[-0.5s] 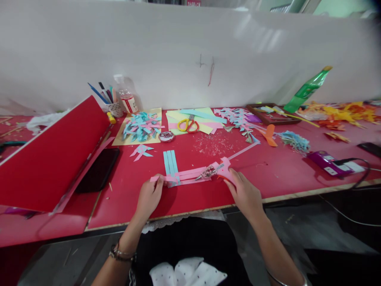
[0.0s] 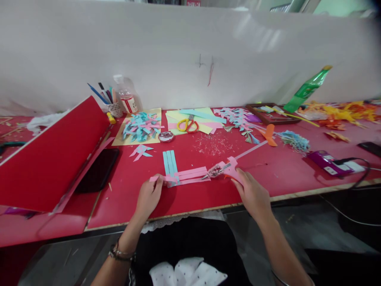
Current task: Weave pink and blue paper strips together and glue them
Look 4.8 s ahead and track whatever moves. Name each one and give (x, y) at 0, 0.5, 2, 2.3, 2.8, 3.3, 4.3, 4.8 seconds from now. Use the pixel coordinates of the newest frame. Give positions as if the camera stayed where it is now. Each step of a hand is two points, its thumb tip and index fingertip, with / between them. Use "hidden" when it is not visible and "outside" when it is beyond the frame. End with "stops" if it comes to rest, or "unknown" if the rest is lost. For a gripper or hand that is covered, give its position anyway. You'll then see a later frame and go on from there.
pink hot glue gun: (227, 168) (232, 168) (220, 149) stops
pink paper strip: (162, 179) (163, 178) (186, 176) (191, 179) (193, 180) (189, 181) (194, 179) (188, 182)
left hand: (162, 176)/(169, 182) (163, 176)/(169, 182) (171, 185)/(176, 183) stops
right hand: (235, 179)/(235, 169) (241, 179)/(241, 169) (185, 173)/(182, 160) (204, 170)/(199, 161) (209, 175)/(202, 169) (188, 196)/(185, 183) (209, 183)/(209, 176) (196, 172)/(198, 164)

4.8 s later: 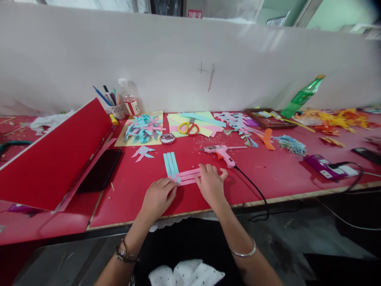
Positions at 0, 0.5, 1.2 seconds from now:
left hand: (174, 188)/(178, 186) (174, 190)/(178, 187) (182, 179)/(178, 173)
right hand: (197, 174)/(199, 166) (192, 172)/(193, 170) (188, 167)/(184, 171)

